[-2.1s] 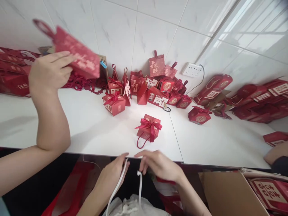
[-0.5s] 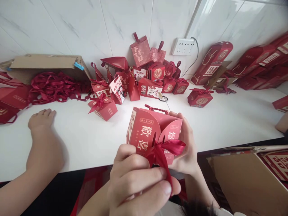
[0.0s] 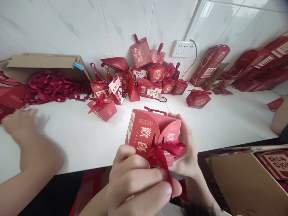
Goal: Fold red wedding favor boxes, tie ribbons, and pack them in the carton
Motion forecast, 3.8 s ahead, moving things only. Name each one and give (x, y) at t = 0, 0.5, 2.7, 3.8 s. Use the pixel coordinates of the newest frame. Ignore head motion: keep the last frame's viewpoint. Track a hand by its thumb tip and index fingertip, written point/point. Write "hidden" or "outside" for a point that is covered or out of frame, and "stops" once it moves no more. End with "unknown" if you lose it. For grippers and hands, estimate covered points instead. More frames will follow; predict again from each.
red favor box with ribbon bow and cord handle: (154, 138) (154, 139) (162, 149) (251, 210)
left hand: (173, 165)/(170, 190) (169, 168)/(168, 191) (182, 202)/outside (195, 149)/(192, 149)
right hand: (158, 165)/(177, 116) (160, 167)/(178, 116) (171, 184)/(195, 125) outside/(255, 201)

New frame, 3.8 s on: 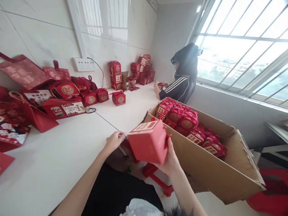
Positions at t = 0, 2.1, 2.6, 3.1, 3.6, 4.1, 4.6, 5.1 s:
red favor box with ribbon bow and cord handle: (148, 142) (209, 123) hidden hidden hidden hidden hidden hidden
favor box with cartoon bride and groom: (11, 130) (11, 130) (11, 130) (11, 130) (13, 130) (67, 136) (69, 150) (77, 145)
left hand: (125, 134)/(125, 136) (157, 124)/(160, 120) (159, 131)/(159, 119) (12, 153)/outside outside (16, 178)/outside (42, 136)/(42, 138) (52, 141)/(55, 137)
right hand: (168, 139)/(149, 136) (208, 123)/(214, 117) unknown

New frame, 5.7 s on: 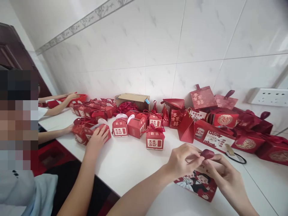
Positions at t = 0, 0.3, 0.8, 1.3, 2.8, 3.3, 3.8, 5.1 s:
favor box with cartoon bride and groom: (198, 180) (198, 179) (196, 179) (191, 177) (196, 177) (192, 173) (180, 166) (192, 175)
left hand: (204, 159)/(202, 158) (204, 158)/(203, 154) (203, 157)/(202, 154) (199, 153)/(198, 152) (202, 156)/(199, 153) (200, 154)/(199, 154) (196, 152)/(200, 154) (198, 155)/(208, 155)
right hand: (202, 161)/(204, 162) (200, 162)/(205, 162) (201, 160)/(204, 162) (201, 156)/(203, 161) (201, 158)/(206, 163) (202, 156)/(205, 158) (201, 156)/(206, 154) (257, 199)/(248, 187)

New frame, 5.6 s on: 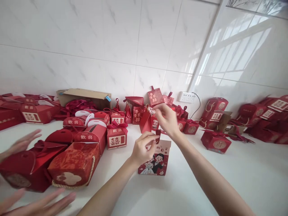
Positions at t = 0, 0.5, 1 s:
red triangular box with gold cord: (146, 122) (137, 130) (137, 130)
right hand: (151, 110)/(151, 111) (141, 124)/(142, 124) (137, 113)/(143, 123)

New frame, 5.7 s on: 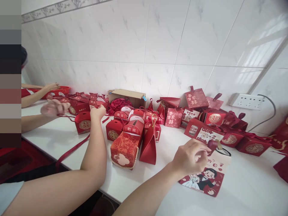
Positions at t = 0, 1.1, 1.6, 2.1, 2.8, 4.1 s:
favor box with cartoon bride and groom: (205, 175) (214, 175) stops
left hand: (206, 154)/(212, 153) outside outside unknown

